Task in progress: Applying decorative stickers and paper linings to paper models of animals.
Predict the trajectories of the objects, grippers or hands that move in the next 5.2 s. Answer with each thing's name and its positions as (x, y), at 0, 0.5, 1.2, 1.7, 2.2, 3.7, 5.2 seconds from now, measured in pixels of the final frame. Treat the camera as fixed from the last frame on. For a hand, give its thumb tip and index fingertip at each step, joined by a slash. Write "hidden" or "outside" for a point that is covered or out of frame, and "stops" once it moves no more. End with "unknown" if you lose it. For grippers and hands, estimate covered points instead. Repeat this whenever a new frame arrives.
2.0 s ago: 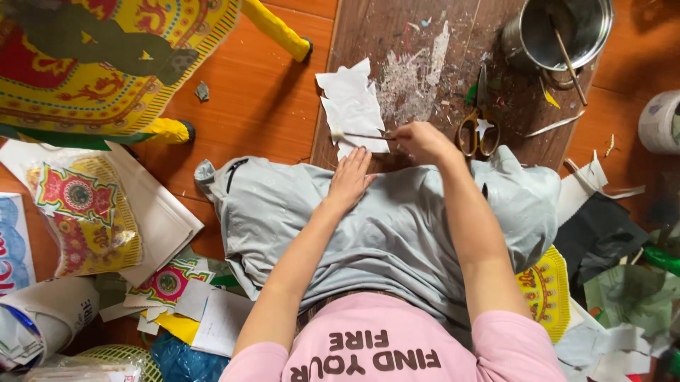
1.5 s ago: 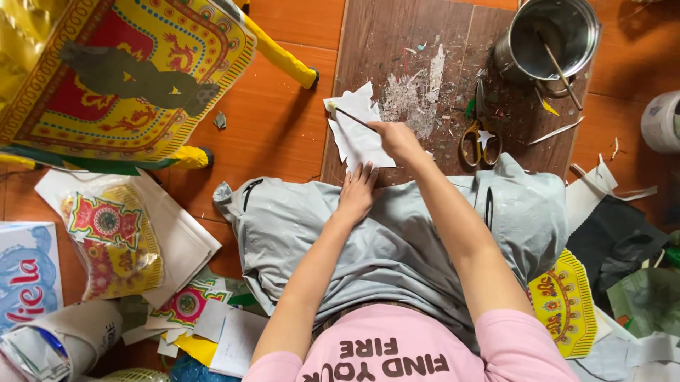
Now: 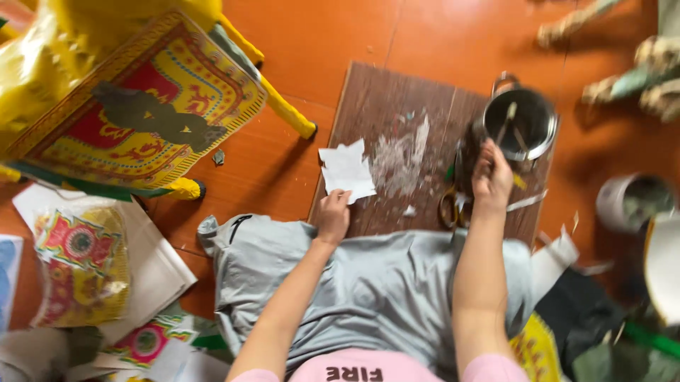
red ornate saddle sticker with white back: (346, 172) (356, 161) (215, 208) (69, 64) (83, 74) (84, 84) (74, 85)
thin glue brush with pale tip: (503, 132) (494, 149) stops
left hand: (344, 207)/(350, 192) (331, 197)/(333, 189) (131, 237)/(138, 230) outside (15, 110)/outside (62, 130)/outside (135, 199)/(101, 180)
right hand: (497, 146)/(490, 140) (364, 178)/(361, 155) (198, 191)/(170, 191) (18, 54)/(17, 48) (35, 54)/(39, 48) (40, 108)/(6, 66) (271, 211)/(245, 192)

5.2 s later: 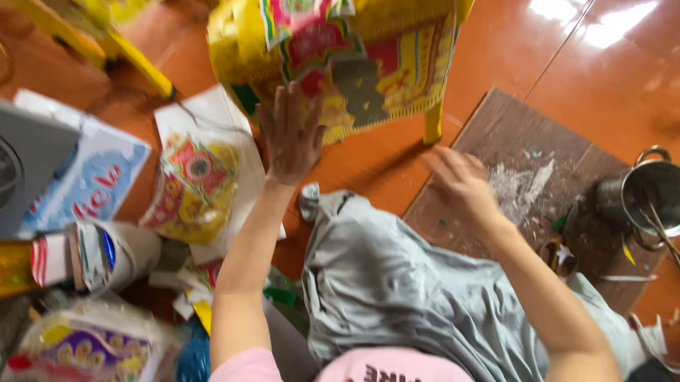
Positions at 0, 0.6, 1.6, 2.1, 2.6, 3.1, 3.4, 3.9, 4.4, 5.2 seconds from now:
red ornate saddle sticker with white back: (308, 16) (308, 16) (308, 16) (298, 51) (317, 8) outside hidden hidden hidden hidden
yellow paper horse model: (340, 48) (340, 48) (329, 29) (332, 68) (371, 26) (371, 15) (376, 15) stops
left hand: (322, 124)/(318, 95) (204, 276)/(196, 273) (385, 165)/(385, 150) (410, 173)/(399, 141) (337, 154)/(330, 143) (333, 137)/(324, 123) (335, 149)/(316, 118) (401, 191)/(401, 179) (414, 204)/(416, 201) (517, 269)/(540, 230)
right hand: (433, 187)/(425, 158) (508, 217)/(510, 221) (430, 110)/(426, 85) (422, 74)/(414, 73) (405, 121)/(416, 102) (402, 113)/(414, 98) (415, 142)/(436, 111) (616, 310)/(619, 306) outside (616, 361)/(625, 360)

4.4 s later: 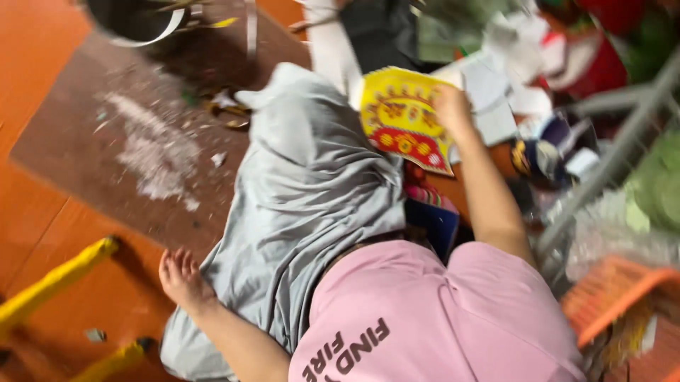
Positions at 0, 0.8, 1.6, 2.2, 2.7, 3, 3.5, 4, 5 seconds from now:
thin glue brush with pale tip: hidden hidden outside (195, 32) (179, 35) (186, 33) (239, 118) (200, 105) (154, 209)
yellow and red fringed sticker with white back: (407, 119) (302, 62) (183, 191) (189, 189) (185, 186) (180, 184) stops
left hand: (167, 260)/(166, 252) (205, 210)/(144, 196) (169, 233)/(163, 227) (182, 230)/(180, 223) (179, 239)/(154, 229) (174, 235)/(147, 225) (178, 233)/(150, 220) (180, 231)/(147, 228) (183, 231)/(161, 228)
right hand: (433, 101)/(434, 102) (287, 142)/(281, 139) (220, 3)/(221, 1) (208, 65)/(208, 53) (202, 65)/(201, 78) (209, 54)/(209, 68) (253, 119)/(235, 121) (209, 114)/(206, 116) (167, 215)/(153, 220)

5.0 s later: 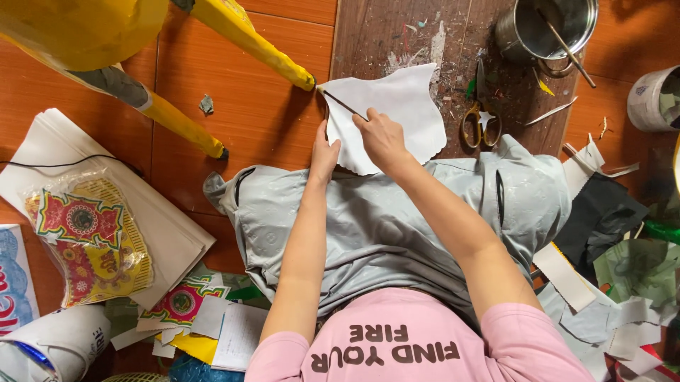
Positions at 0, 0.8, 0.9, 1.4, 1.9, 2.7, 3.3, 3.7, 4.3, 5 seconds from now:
thin glue brush with pale tip: (346, 107) (355, 168) (360, 168) (358, 106) (421, 95) (437, 62) (352, 148) (355, 163) (506, 42) (523, 51)
yellow and red fringed sticker with white back: (385, 117) (379, 119) (378, 120) (377, 117) (381, 118) (377, 120) (381, 116) (382, 115) (382, 123) (412, 115)
left hand: (338, 140)/(326, 119) (305, 126)/(332, 122) (303, 126)/(330, 121) (316, 125)/(331, 120) (321, 123)/(333, 118) (318, 128)/(328, 120) (310, 126)/(330, 120) (306, 124)/(330, 118) (335, 136)/(331, 119) (414, 145)/(407, 114)
right hand: (368, 128)/(355, 119) (394, 197)/(373, 181) (397, 191)/(381, 178) (391, 129)/(377, 116) (456, 121)/(446, 111) (475, 95)/(468, 86) (389, 170)/(373, 155) (392, 185)/(378, 169) (518, 71)/(510, 61) (419, 80)/(419, 80)

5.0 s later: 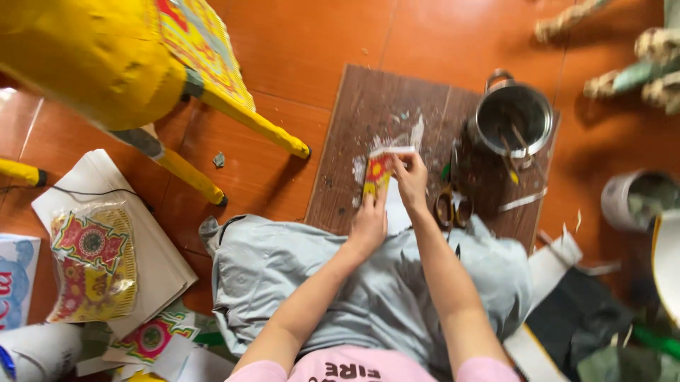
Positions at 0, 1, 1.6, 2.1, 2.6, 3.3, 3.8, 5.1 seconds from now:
yellow and red fringed sticker with white back: (386, 186) (353, 186) (280, 200) (204, 171) (170, 134) (168, 121) (161, 111) (167, 107)
left hand: (384, 212)/(379, 184) (335, 147)/(355, 137) (183, 160)/(199, 163) (92, 173)/(93, 168) (35, 123)/(44, 118) (37, 103)/(56, 103) (35, 104)/(51, 102) (33, 163)/(37, 156)
right hand: (393, 158)/(395, 157) (382, 198)/(380, 196) (306, 161)/(305, 161) (237, 104)/(237, 107) (193, 39)/(193, 45) (146, 21)/(142, 24) (124, 17)/(124, 22) (114, 5)/(120, 11)

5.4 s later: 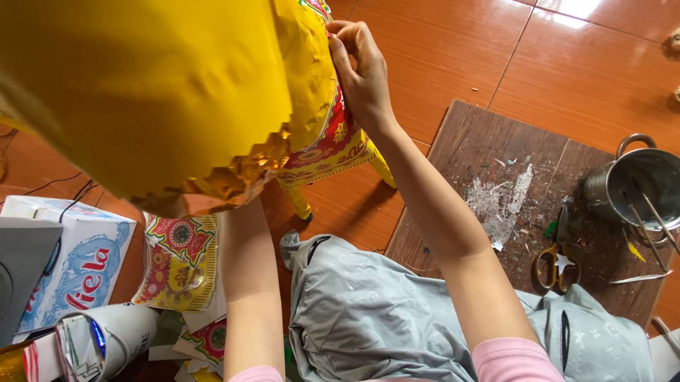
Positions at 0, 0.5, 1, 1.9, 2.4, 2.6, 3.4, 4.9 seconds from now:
red ornate saddle sticker with white back: (314, 8) hidden hidden hidden hidden hidden hidden (273, 14)
yellow paper horse model: (303, 90) (286, 86) (268, 82) (277, 93) (313, 104) (314, 103) (339, 96) (328, 72)
yellow and red fringed sticker with white back: (329, 146) (317, 145) (311, 142) (310, 148) (327, 138) (321, 144) (342, 149) (341, 139)
left hand: (200, 142)/(202, 134) (216, 159)/(218, 150) (287, 206)/(295, 198) (370, 153)/(368, 128) (305, 198)/(275, 176) (315, 190)/(297, 174) (297, 165)/(294, 147) (323, 206)/(307, 187)
right hand: (333, 40)/(333, 44) (381, 112)/(379, 104) (369, 134)/(366, 118) (373, 145)/(370, 126) (400, 101)/(380, 83) (371, 120)/(376, 85) (320, 266)/(304, 241) (380, 169)/(372, 136)

